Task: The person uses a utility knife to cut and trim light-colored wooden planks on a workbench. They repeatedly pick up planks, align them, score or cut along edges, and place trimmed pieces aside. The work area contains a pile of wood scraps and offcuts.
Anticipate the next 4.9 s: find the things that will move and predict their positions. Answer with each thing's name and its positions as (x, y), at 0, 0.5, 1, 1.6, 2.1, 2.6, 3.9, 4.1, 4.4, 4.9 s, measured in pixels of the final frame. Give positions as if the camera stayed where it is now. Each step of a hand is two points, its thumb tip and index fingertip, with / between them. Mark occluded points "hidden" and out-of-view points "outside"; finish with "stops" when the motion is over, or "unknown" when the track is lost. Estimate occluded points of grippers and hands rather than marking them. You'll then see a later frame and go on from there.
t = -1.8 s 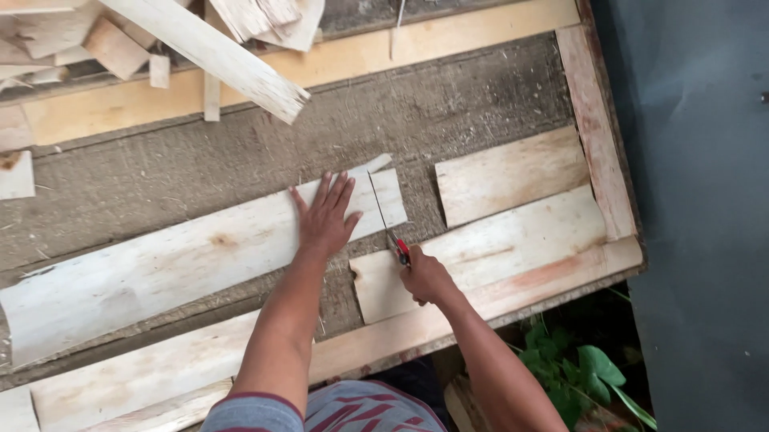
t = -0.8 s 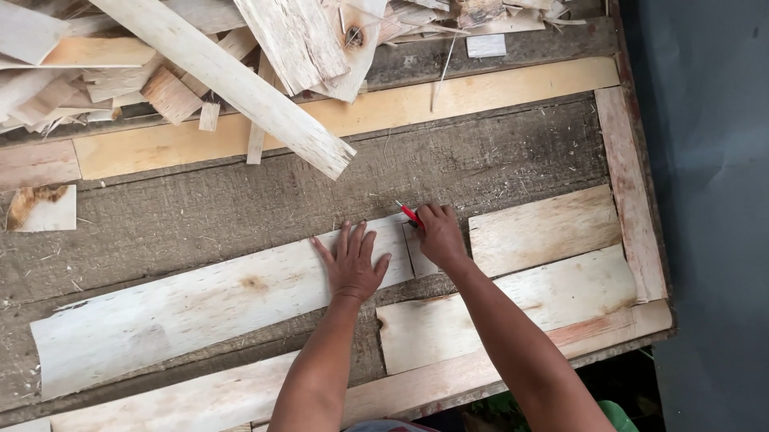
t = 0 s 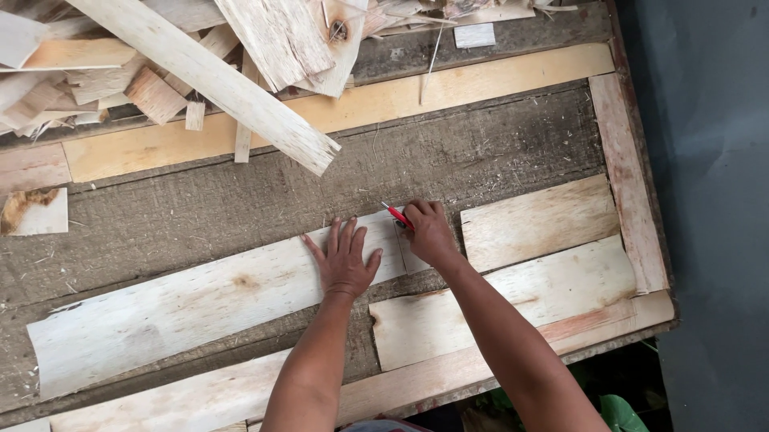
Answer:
red utility knife: (398, 216) (396, 205) (398, 206) (425, 168) (430, 50) (431, 147) (428, 276) (432, 272) (440, 263) (452, 266)
long pale veneer plank with a knot: (222, 295) (222, 295) (222, 295) (222, 295) (222, 295) (222, 295) (234, 290) (232, 290) (239, 252) (256, 245)
small narrow veneer offcut: (413, 252) (410, 249) (408, 249) (407, 211) (385, 35) (358, 10) stops
left hand: (376, 253)/(363, 230) (375, 251)/(361, 228) (375, 252)/(361, 229) (378, 251)/(364, 230) (379, 252)/(365, 233) (379, 257)/(366, 236) (314, 264)/(308, 244) (314, 257)/(307, 250) (315, 264)/(319, 268) (325, 302)/(317, 297)
right hand: (402, 235)/(407, 221) (399, 235)/(406, 215) (405, 224)/(407, 210) (418, 191)/(418, 172) (414, 35)/(426, 39) (407, 157)/(416, 150) (409, 284)/(414, 277) (414, 274)/(419, 268) (428, 254)/(428, 250) (437, 262)/(440, 259)

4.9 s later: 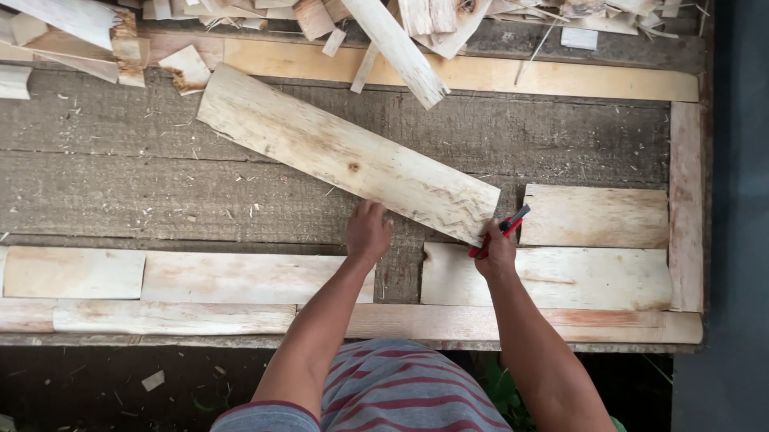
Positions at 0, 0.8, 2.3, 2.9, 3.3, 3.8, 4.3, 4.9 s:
red utility knife: (506, 227) (486, 228) (491, 229) (460, 202) (448, 177) stops
long pale veneer plank with a knot: (348, 156) (357, 102) (346, 202) (343, 197) stops
left hand: (390, 223)/(384, 216) (361, 174)/(359, 158) (417, 222)/(429, 169) (418, 222)/(424, 176) (422, 222)/(434, 174) (423, 217)/(433, 174) (423, 210)/(431, 162) (428, 213)/(437, 164)
right hand: (494, 220)/(497, 219) (462, 225)/(468, 224) (477, 225)/(478, 231) (454, 211)/(458, 213) (440, 188)/(447, 195) stops

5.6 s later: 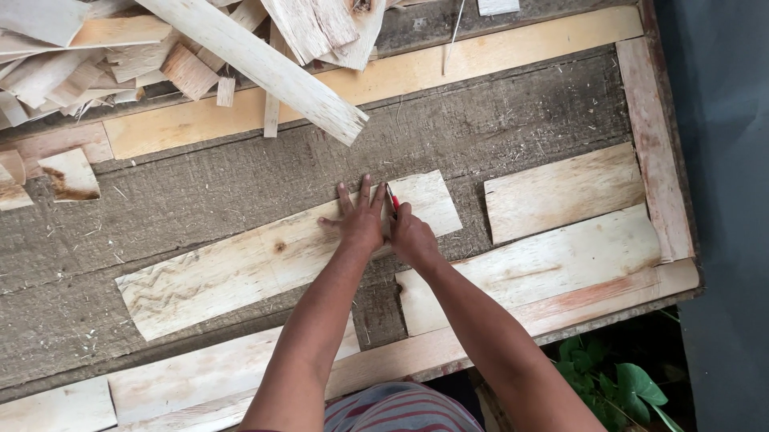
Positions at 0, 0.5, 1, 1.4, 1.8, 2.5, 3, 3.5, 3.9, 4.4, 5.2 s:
red utility knife: (394, 200) (394, 205) (405, 231) (413, 254) (417, 265) (397, 203) (396, 202) (395, 203) (394, 197) (397, 203) (404, 224)
right hand: (386, 218)/(398, 222) (388, 222)/(399, 225) (401, 250)/(410, 250) (411, 276)/(422, 265) (416, 287)/(426, 285) (392, 220)/(402, 223) (392, 216)/(401, 220) (390, 219)/(401, 222) (386, 215)/(397, 218) (387, 220)/(400, 225) (401, 244)/(410, 243)

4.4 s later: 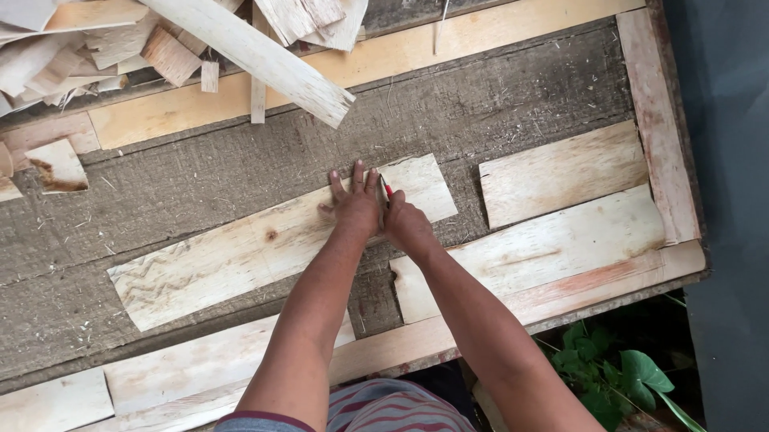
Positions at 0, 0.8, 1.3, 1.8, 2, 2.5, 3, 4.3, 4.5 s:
red utility knife: (388, 190) (397, 211) (402, 232) (406, 243) (407, 246) (410, 248) (412, 251) (389, 185) (387, 186)
right hand: (378, 207)/(392, 212) (394, 232)/(404, 230) (399, 253)/(410, 253) (408, 264)/(419, 253) (407, 270)/(417, 262) (410, 272)/(419, 271) (411, 276)/(419, 273) (381, 204)/(392, 205) (381, 205)/(391, 205)

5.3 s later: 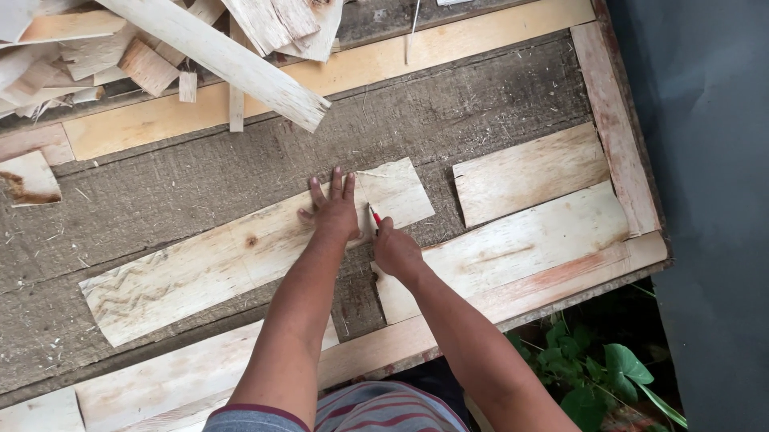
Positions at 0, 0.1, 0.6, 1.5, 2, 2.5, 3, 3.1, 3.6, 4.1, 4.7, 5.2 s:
red utility knife: (376, 217) (379, 225) (391, 258) (439, 178) (439, 146) (388, 23) (397, 211) (392, 215) (429, 209) (481, 210) (474, 224) (436, 244)
long pale veneer plank with a knot: (260, 248) (260, 248) (260, 248) (260, 248) (260, 248) (260, 248) (230, 256) (230, 255) (272, 247) (325, 239) stops
squarish pale veneer offcut: hidden hidden (397, 195) (396, 184) (396, 111) outside hidden hidden hidden hidden hidden hidden
left hand: (358, 237)/(349, 176) (358, 236)/(349, 176) (358, 235)/(348, 176) (355, 235)/(363, 201) (363, 199)/(353, 177) (344, 183)/(333, 161) (313, 238)/(285, 201) (316, 243)/(290, 206) (329, 243)/(309, 207) (360, 247)/(340, 212) (318, 260)/(291, 228) (364, 272)/(359, 211)
right hand: (374, 237)/(384, 238) (377, 245)/(387, 245) (392, 277)/(400, 276) (424, 193)/(431, 189) (419, 139)/(432, 143) (367, 26)/(380, 18) (378, 218)/(386, 211) (373, 222)/(380, 216) (411, 221)/(417, 218) (463, 219)/(469, 216) (460, 236)/(466, 225) (438, 255)/(445, 247)

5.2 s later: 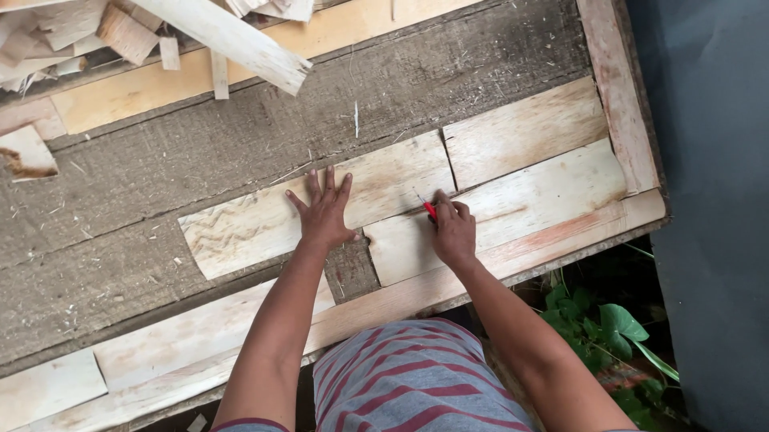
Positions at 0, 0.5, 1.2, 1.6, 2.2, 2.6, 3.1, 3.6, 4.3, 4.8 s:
red utility knife: (429, 209) (429, 207) (429, 206) (430, 205) (433, 196) (427, 198) (425, 197) (420, 203) (405, 211) (362, 290)
left hand: (357, 238)/(349, 177) (360, 227)/(355, 173) (365, 223)/(356, 169) (365, 223)/(358, 170) (277, 244)/(248, 218) (278, 243)/(249, 216) (278, 244)/(248, 217) (296, 246)/(271, 217) (302, 252)/(283, 224) (308, 271)/(292, 245)
right hand: (431, 219)/(438, 211) (433, 224)/(439, 217) (433, 226)/(438, 216) (432, 223)/(440, 214) (436, 216)/(444, 195) (435, 220)/(439, 204) (434, 217)/(438, 207) (427, 220)/(431, 208) (406, 227)/(413, 218) (377, 291)/(372, 283)

